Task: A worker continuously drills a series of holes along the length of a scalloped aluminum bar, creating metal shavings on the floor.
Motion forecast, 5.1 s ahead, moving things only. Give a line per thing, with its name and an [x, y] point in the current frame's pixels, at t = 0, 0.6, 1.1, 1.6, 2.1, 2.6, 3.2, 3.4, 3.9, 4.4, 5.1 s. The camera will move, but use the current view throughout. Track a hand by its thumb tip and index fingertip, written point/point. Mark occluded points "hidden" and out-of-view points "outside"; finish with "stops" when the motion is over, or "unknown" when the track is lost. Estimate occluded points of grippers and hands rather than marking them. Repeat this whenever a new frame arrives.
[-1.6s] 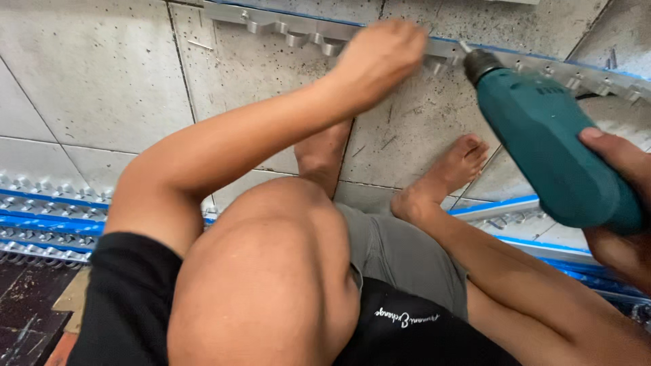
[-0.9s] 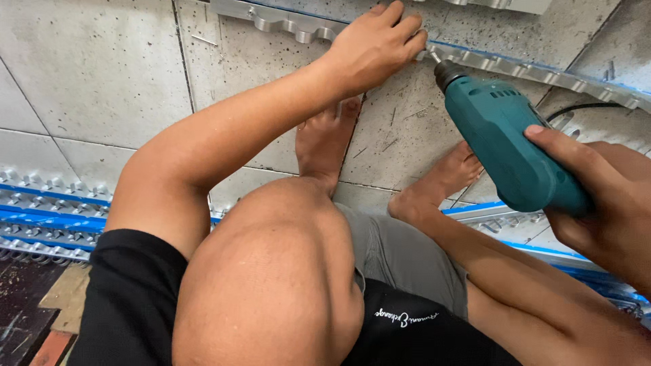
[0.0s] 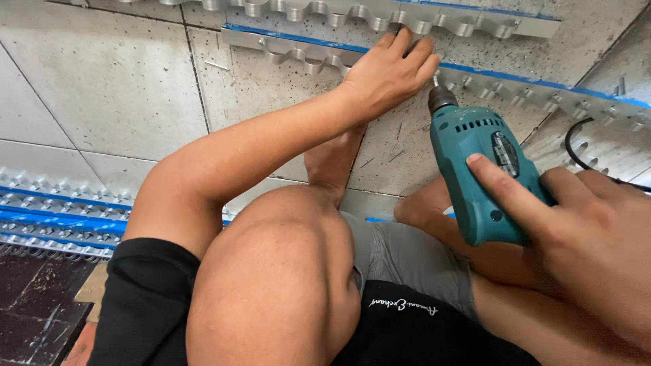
teal electric drill: [482, 171] [515, 183] [528, 195] [494, 176] [478, 174] [467, 175] [483, 178] [536, 203] [496, 186] [476, 174] [468, 167]
scalloped aluminum bar with blue film: [478, 81] [490, 88] [490, 93] [484, 86] [483, 87] [490, 85] [505, 97] [516, 104] [498, 97] [489, 92] [493, 87]
left hand: [420, 58]/[423, 61] [422, 61]/[432, 62] [411, 72]/[415, 71] [414, 66]/[416, 67] [412, 56]/[414, 59] [413, 56]/[418, 55] [415, 61]/[422, 61] [432, 74]/[440, 68] [396, 63]/[401, 61] [394, 60]/[397, 61] [401, 58]/[407, 52]
right hand: [490, 263]/[480, 158] [559, 238]/[540, 174] [569, 261]/[562, 190] [534, 223]/[518, 172] [531, 239]/[488, 164] [484, 243]/[457, 171] [540, 236]/[502, 168] [571, 260]/[568, 196] [546, 243]/[527, 183] [528, 224]/[497, 168] [518, 240]/[478, 152]

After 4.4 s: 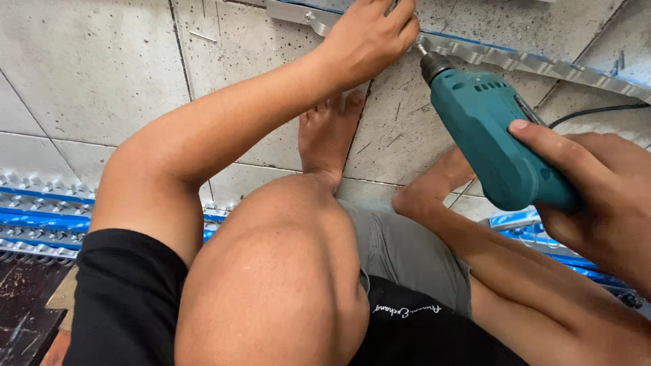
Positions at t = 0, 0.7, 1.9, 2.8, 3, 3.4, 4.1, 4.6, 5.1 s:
teal electric drill: [492, 137] [483, 130] [548, 159] [479, 134] [480, 131] [468, 135] [462, 127] [499, 145] [506, 146]
scalloped aluminum bar with blue film: [498, 57] [503, 50] [524, 70] [500, 61] [499, 59] [498, 57] [504, 50] [503, 58] hidden
left hand: [396, 27]/[400, 27] [404, 24]/[410, 16] [422, 38]/[430, 30] [376, 22]/[383, 25] [377, 23]/[385, 21] [381, 17]/[386, 20] [383, 16]/[390, 15] [384, 15]/[384, 23] unknown
right hand: [549, 190]/[518, 126] [541, 207]/[496, 110] [588, 235]/[590, 151] [542, 188]/[507, 125] [541, 193]/[506, 121] [530, 203]/[475, 126] [489, 201]/[455, 117] [560, 215]/[526, 132] [571, 218]/[538, 145]

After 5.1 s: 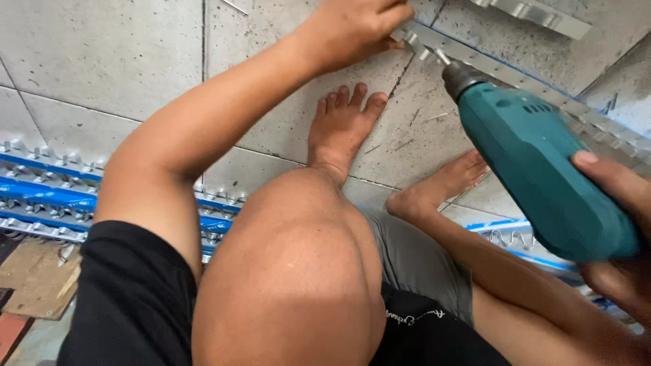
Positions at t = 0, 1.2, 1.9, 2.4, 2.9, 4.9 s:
teal electric drill: [539, 168] [477, 127] [469, 117] [502, 137] hidden [625, 195]
scalloped aluminum bar with blue film: hidden [516, 75] [536, 61] [553, 91] [635, 93] hidden
right hand: [593, 241]/[571, 171] [553, 194]/[490, 121] [503, 187]/[451, 107] [571, 208]/[530, 125] unknown

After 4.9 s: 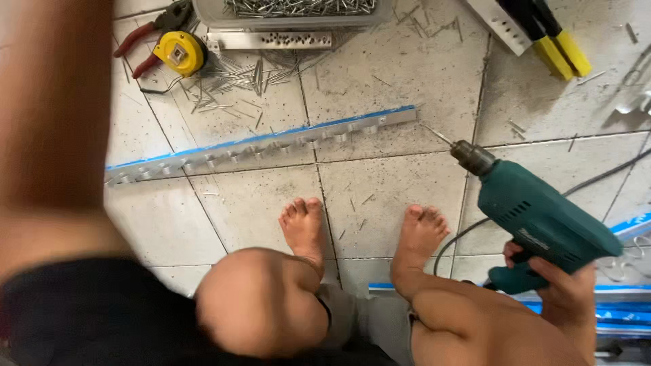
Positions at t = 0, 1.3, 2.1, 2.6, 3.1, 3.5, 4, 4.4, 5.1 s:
teal electric drill: [539, 219] [468, 230] [426, 243] [418, 237] [418, 240] [415, 228] [418, 283] [433, 244] [403, 244]
scalloped aluminum bar with blue film: [203, 160] [226, 190] [220, 181] [217, 178] [217, 185] [217, 191] [238, 189] [237, 192] [244, 180]
right hand: [534, 260]/[531, 230] [494, 275]/[496, 224] [441, 287]/[419, 237] [434, 276]/[410, 232] [432, 283]/[413, 231] [467, 276]/[419, 216] [347, 348]/outside [475, 292]/[445, 239] [406, 293]/[400, 264]

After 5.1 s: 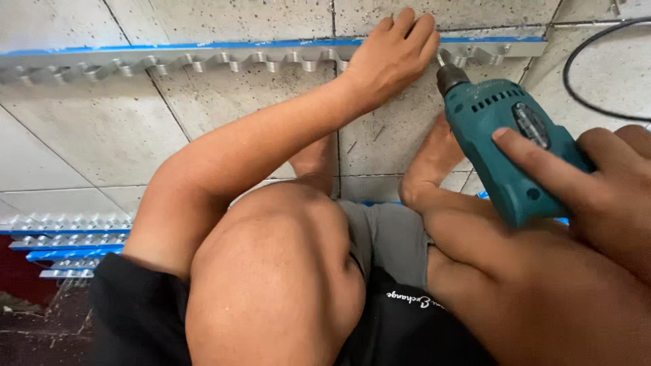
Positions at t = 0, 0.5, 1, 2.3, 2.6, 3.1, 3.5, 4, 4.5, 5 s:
teal electric drill: [509, 145] [508, 146] [534, 161] [492, 150] [490, 151] [488, 140] [543, 151] [481, 148] [480, 144] [451, 153]
scalloped aluminum bar with blue film: [244, 55] [245, 55] [247, 58] [258, 53] [258, 50] [253, 57] [259, 57] [256, 57] [254, 55] [256, 51]
left hand: [427, 41]/[434, 28] [421, 39]/[426, 38] [433, 41]/[442, 40] [404, 32]/[410, 38] [401, 31]/[406, 41] [411, 36]/[413, 31] [398, 56]/[408, 36] [381, 45]/[386, 44] [380, 43]/[387, 39] [377, 39]/[386, 38]
right hand: [504, 210]/[499, 173] [511, 199]/[491, 136] [594, 233]/[561, 154] [496, 245]/[488, 142] [495, 229]/[477, 149] [548, 199]/[494, 128] [612, 226]/[579, 136] [549, 194]/[496, 137] [546, 193]/[495, 131] [454, 270]/[435, 144]

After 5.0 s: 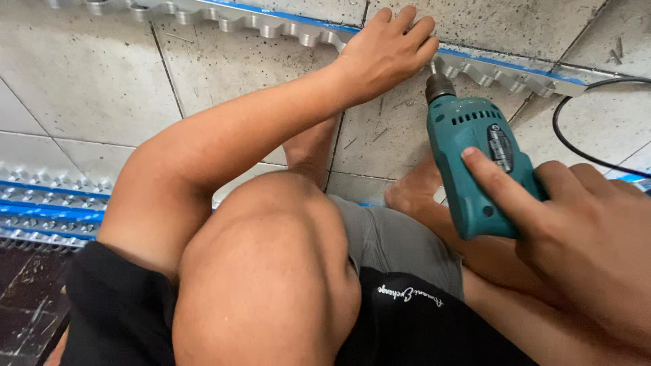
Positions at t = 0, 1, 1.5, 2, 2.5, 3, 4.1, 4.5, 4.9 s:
teal electric drill: [480, 163] [471, 159] [522, 175] [472, 161] [466, 157] [460, 149] [471, 145] [524, 171] [474, 162]
scalloped aluminum bar with blue film: [285, 25] [276, 29] [285, 23] [280, 23] [280, 23] [279, 21] [287, 24] [300, 25] [291, 26]
left hand: [410, 41]/[421, 42] [414, 46]/[424, 43] [425, 47]/[434, 31] [388, 36]/[394, 38] [385, 35]/[391, 38] [396, 27]/[396, 38] [404, 33]/[403, 36] [407, 40]/[412, 35] [391, 34]/[399, 41]
right hand: [464, 277]/[466, 152] [515, 220]/[476, 146] [553, 249]/[548, 179] [515, 215]/[494, 154] [512, 211]/[483, 151] [493, 237]/[464, 135] [528, 212]/[484, 135] [556, 251]/[561, 169] [520, 216]/[497, 155]

